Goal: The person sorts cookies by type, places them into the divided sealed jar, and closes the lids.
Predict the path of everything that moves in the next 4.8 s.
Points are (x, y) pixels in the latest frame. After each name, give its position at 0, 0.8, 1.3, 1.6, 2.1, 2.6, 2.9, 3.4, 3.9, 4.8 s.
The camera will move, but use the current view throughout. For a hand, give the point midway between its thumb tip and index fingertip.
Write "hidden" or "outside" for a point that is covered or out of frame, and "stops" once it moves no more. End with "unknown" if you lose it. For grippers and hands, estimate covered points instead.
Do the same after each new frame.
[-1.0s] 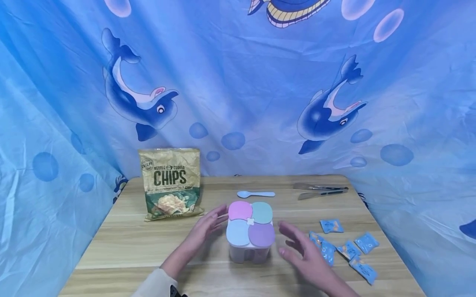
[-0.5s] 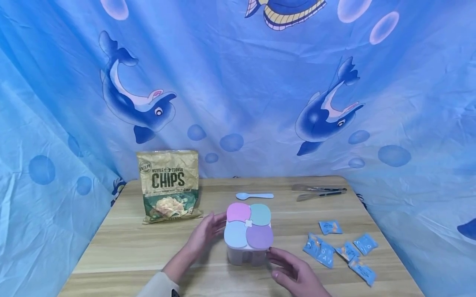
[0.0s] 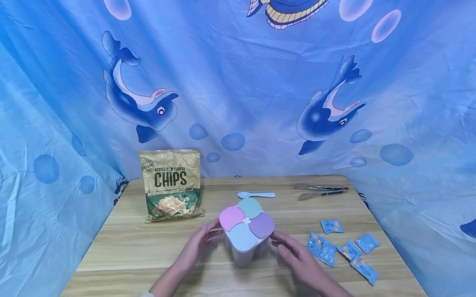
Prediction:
left hand: (209, 223) (212, 254) (205, 230) (208, 220) (221, 221) (224, 226) stops
right hand: (272, 241) (269, 214) (272, 222) (272, 239) (267, 244) (264, 241) (264, 241) (264, 237) (265, 239) (265, 242)

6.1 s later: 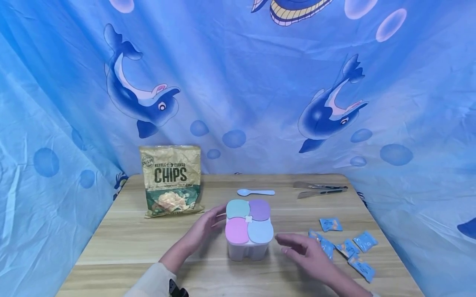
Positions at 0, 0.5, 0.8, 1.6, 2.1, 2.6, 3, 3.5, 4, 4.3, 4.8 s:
left hand: (217, 208) (216, 212) (210, 223) (215, 249) (215, 227) (224, 219) stops
right hand: (275, 245) (270, 253) (271, 243) (268, 210) (271, 219) (265, 238) (263, 239) (263, 239) (265, 238) (264, 230) (260, 218)

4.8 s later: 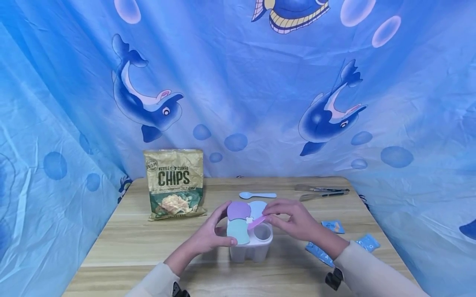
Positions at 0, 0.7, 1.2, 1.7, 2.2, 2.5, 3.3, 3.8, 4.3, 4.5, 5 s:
small blue cookie packet: (333, 226) (333, 226) (333, 226) (333, 226) (333, 226) (333, 226) (331, 225) (333, 226) (327, 215) (315, 207) (282, 207)
left hand: (228, 222) (240, 215) (246, 226) stops
right hand: (261, 219) (257, 213) (257, 212) (258, 211) (297, 212) (318, 218) (332, 227) (334, 229) (327, 213) (317, 203) (287, 206)

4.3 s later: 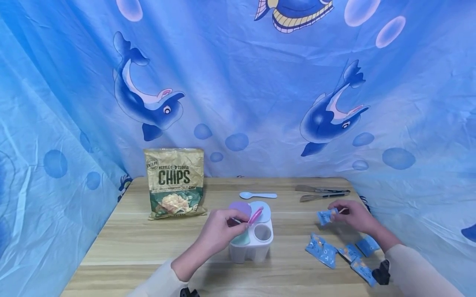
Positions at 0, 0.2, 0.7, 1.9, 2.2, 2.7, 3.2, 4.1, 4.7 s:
small blue cookie packet: (328, 216) (316, 208) (284, 209) (263, 229) (262, 232) hidden hidden hidden hidden
right hand: (327, 214) (318, 204) (288, 207) (259, 232) (255, 238) (260, 233) (293, 223) (312, 240) (311, 242)

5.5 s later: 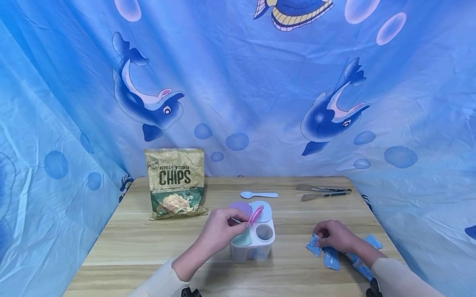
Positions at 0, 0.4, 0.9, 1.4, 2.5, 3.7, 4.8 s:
small blue cookie packet: (315, 245) (315, 242) (298, 218) (272, 220) (262, 234) hidden hidden
right hand: (313, 243) (313, 237) (298, 213) (274, 216) (256, 236) (308, 234) (324, 253)

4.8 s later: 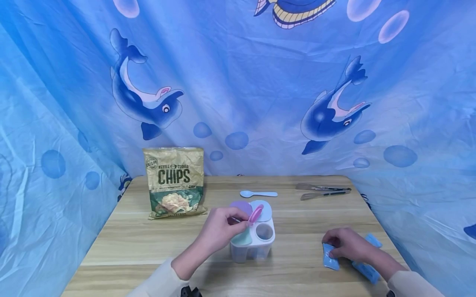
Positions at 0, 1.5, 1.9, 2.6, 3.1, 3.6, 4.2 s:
small blue cookie packet: (331, 256) (311, 230) (289, 218) (267, 227) (264, 233) (262, 234) hidden
right hand: (323, 253) (310, 225) (290, 215) (266, 223) (259, 231) (256, 236) (258, 237)

